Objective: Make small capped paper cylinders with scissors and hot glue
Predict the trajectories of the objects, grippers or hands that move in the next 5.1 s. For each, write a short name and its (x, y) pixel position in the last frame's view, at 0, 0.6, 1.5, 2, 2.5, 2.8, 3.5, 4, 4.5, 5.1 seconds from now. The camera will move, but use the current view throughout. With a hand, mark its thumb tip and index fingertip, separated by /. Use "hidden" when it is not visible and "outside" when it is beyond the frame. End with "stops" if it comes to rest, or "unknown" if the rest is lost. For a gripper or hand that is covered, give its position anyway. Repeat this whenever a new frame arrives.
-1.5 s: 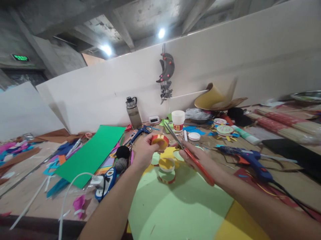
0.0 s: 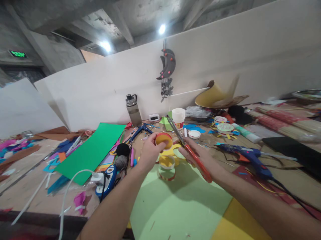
red and yellow handled scissors: (187, 145) (184, 154) (188, 144) (193, 137) (201, 189) (194, 198) stops
red paper cylinder with yellow cap: (164, 141) (160, 139) (166, 137) (158, 137) (141, 132) (143, 133) (151, 141) (158, 149) stops
yellow paper scrap with round hole: (170, 151) (170, 151) (170, 151) (170, 151) (170, 151) (170, 151) (176, 144) (190, 153) (183, 149) (148, 128)
left hand: (167, 143)/(166, 138) (167, 140)/(164, 136) (159, 133)/(164, 128) (151, 129)/(157, 129) (140, 127)/(142, 126) (143, 129)/(144, 127) (155, 140)/(153, 136) (159, 143)/(155, 140) (168, 139)/(180, 157) (145, 130)/(143, 128)
right hand: (176, 148)/(175, 141) (175, 153)/(176, 154) (176, 146)/(181, 144) (182, 142)/(184, 137) (201, 197)/(182, 182) (209, 207)/(184, 189) (185, 133)/(187, 141) (190, 131)/(190, 136) (182, 118)/(183, 125) (171, 152)/(173, 141)

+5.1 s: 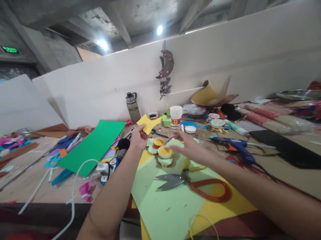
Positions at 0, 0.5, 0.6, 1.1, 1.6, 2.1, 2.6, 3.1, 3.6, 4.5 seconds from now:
red and yellow handled scissors: (191, 180) (191, 180) (191, 180) (190, 181) (186, 162) (176, 141) (174, 144) (176, 143) (176, 144) (179, 143)
white-rimmed paper cup ring: (165, 153) (174, 144) (176, 142) (178, 143) (178, 143) hidden hidden hidden hidden hidden
yellow paper scrap with round hole: (148, 123) (151, 121) (151, 121) (149, 123) (148, 119) (150, 117) (149, 117) (151, 118) (153, 117) (158, 120)
left hand: (145, 125)/(144, 123) (148, 125)/(145, 123) (149, 126)/(146, 123) (146, 127)/(143, 124) (147, 124)/(143, 123) (149, 124)/(146, 123) (154, 125)/(151, 124) (157, 126)/(154, 124) (158, 126)/(155, 124) (166, 128)/(162, 125)

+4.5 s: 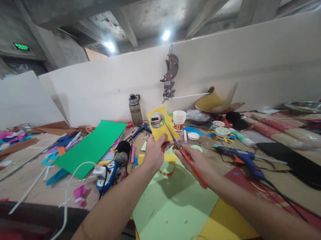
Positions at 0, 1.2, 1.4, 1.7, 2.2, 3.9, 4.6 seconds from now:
yellow paper scrap with round hole: (161, 125) (165, 125) (166, 124) (167, 125) (171, 127) (175, 127) (179, 129)

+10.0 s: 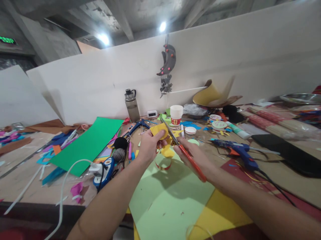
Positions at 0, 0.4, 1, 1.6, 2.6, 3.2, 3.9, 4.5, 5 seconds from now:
yellow paper scrap with round hole: (172, 137) (166, 147) (167, 151) (167, 151) (166, 150) (167, 159) stops
left hand: (168, 130)/(165, 134) (165, 128)/(163, 131) (169, 131)/(166, 134) (169, 131)/(166, 134) (166, 129)/(163, 133) (170, 136)/(166, 135) stops
right hand: (172, 146)/(175, 150) (172, 147)/(174, 150) (172, 147)/(170, 144) (172, 146)/(170, 146) (172, 146)/(175, 150) (172, 145)/(173, 145) unknown

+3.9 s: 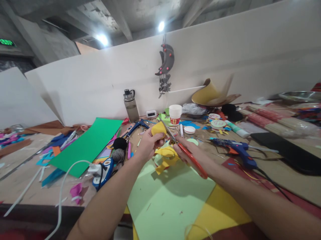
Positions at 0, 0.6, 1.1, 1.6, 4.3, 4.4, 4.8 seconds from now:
yellow paper disc: (159, 130) (161, 132) (160, 132) (159, 131) (156, 132) (155, 131) (149, 128)
left hand: (168, 134)/(163, 133) (169, 137)/(165, 134) (169, 135)/(164, 135) (166, 130)/(163, 132) (163, 129)/(160, 132) (162, 130)/(159, 133) (154, 127)/(152, 131)

